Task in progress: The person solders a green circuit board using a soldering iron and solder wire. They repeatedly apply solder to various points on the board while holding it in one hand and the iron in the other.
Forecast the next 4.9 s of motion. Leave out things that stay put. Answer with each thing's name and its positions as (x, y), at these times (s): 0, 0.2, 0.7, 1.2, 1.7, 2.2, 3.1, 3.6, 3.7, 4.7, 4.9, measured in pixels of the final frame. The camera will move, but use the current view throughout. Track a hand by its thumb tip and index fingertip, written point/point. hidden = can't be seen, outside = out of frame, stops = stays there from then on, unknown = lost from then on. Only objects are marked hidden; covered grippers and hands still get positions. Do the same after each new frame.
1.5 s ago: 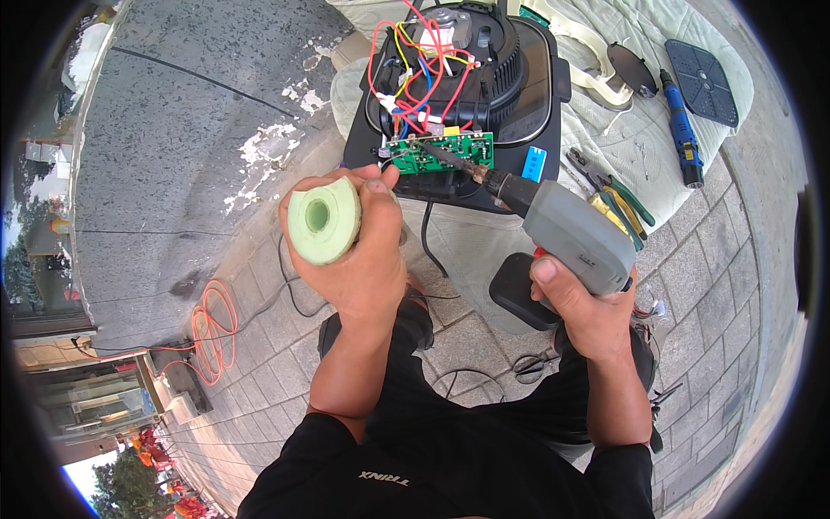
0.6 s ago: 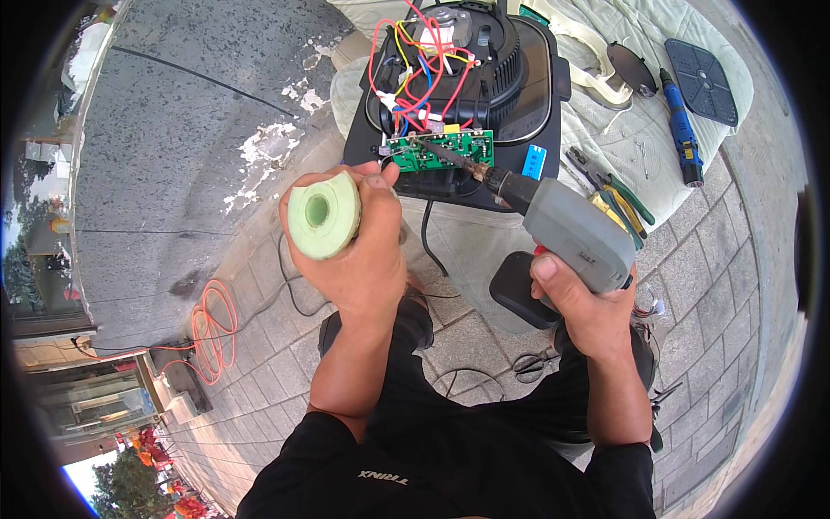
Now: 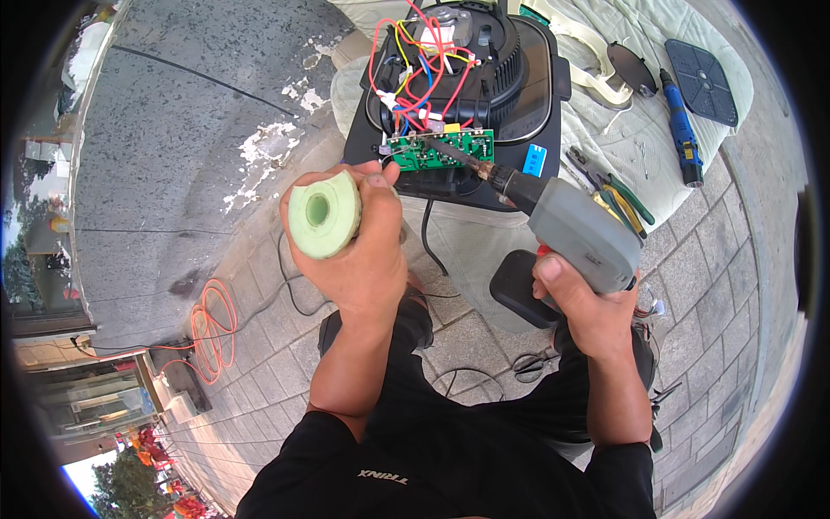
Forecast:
light green solder wire spool: (326, 214) (325, 214) (319, 219) (317, 217) (318, 216) (318, 216) (319, 215) (315, 217) (312, 221) (307, 210) (312, 206)
gray cordless soldering gun: (575, 231) (578, 230) (580, 231) (582, 231) (574, 232) (573, 230) (575, 229) (582, 230) (586, 232) stops
left hand: (379, 179)/(337, 171) (378, 180)/(336, 174) (371, 181)/(331, 178) (367, 180)/(329, 174) (367, 178)/(330, 174) (369, 180)/(329, 173) (369, 178)/(332, 173) (366, 181)/(327, 175) (364, 182)/(325, 173) (364, 170)/(324, 168) (370, 167)/(330, 164)

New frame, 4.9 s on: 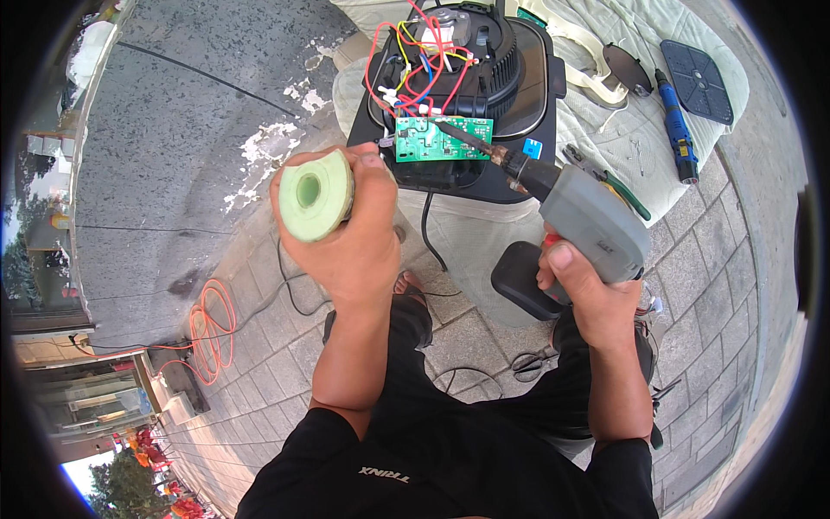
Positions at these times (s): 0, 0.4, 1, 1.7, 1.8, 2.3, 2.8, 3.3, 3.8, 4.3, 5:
light green solder wire spool: (316, 195) (322, 189) (312, 200) (345, 233) (353, 233) (429, 242) (462, 245) (501, 248) (484, 255) (487, 263) (487, 263)
gray cordless soldering gun: (586, 221) (581, 221) (609, 221) (635, 219) (635, 221) (695, 240) (717, 260) (724, 266) (698, 247) (680, 257) (680, 242)
left hand: (372, 158)/(334, 155) (369, 156)/(341, 146) (359, 167)/(328, 150) (404, 223)/(366, 195) (410, 227)/(374, 195) (474, 256)/(442, 199) (502, 259)/(471, 212) (532, 256)/(496, 220) (503, 268)/(479, 223) (510, 304)/(507, 263) (551, 335)/(536, 218)
right hand: (549, 251)/(554, 225) (546, 251)/(551, 228) (573, 245)/(570, 222) (608, 235)/(590, 209) (606, 236)/(591, 210) (673, 242)/(650, 212) (700, 264)/(675, 228) (710, 263)/(686, 227) (676, 269)/(662, 232) (658, 271)/(635, 239) (603, 298)/(614, 241)

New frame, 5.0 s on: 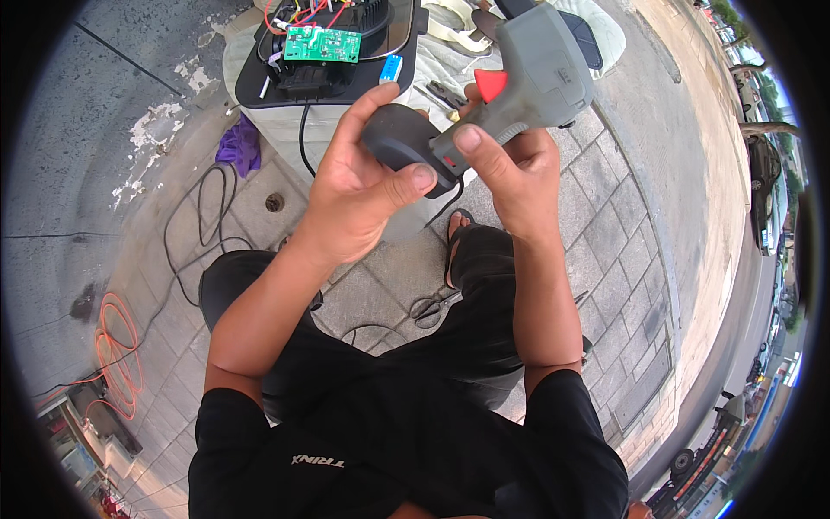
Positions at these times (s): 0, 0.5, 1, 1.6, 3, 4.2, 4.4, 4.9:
gray cordless soldering gun: (525, 80) (526, 74) (561, 92) (539, 70) (462, 66) (459, 78) stops
green circuit board: (323, 45) (323, 45) (323, 45) (321, 44) (280, 63) stops
left hand: (430, 175)/(400, 93) (425, 173)/(380, 80) (418, 159)/(382, 88) (358, 68)/(286, 29) (296, 113)/(264, 33) stops
right hand: (467, 126)/(471, 100) (443, 159)/(456, 145) (542, 109)/(504, 73) (514, 89)/(486, 61) (447, 98)/(436, 90) (441, 105)/(433, 102) unknown

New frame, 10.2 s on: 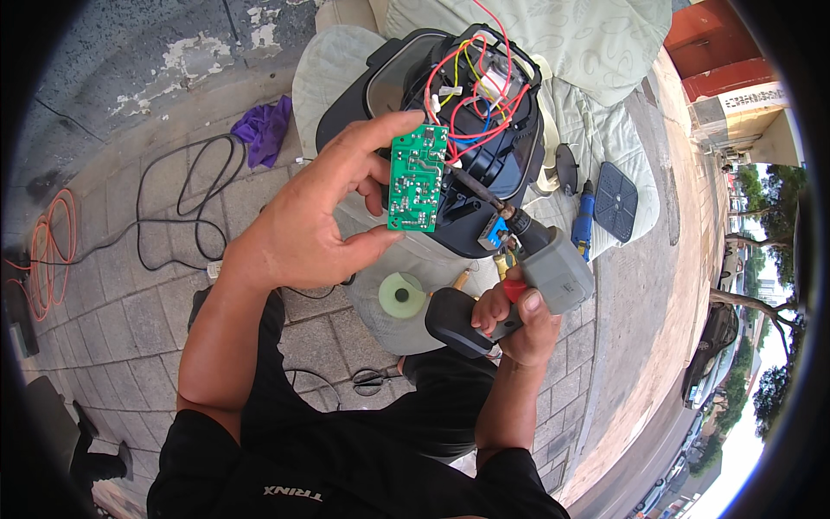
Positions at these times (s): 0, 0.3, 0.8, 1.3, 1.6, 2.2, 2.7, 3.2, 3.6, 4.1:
gray cordless soldering gun: (551, 271) (567, 268) (539, 282) (559, 273) (573, 267) (549, 287) (544, 277) stops
green circuit board: (422, 173) (423, 171) (449, 164) (447, 172) (431, 164) (420, 177) stops
right hand: (535, 298)/(508, 267) (553, 298)/(525, 265) (576, 288)/(546, 262) (565, 285)/(530, 241) (565, 295)/(531, 251) (533, 310)/(507, 280) (529, 300)/(502, 268) (525, 299)/(501, 273) stops

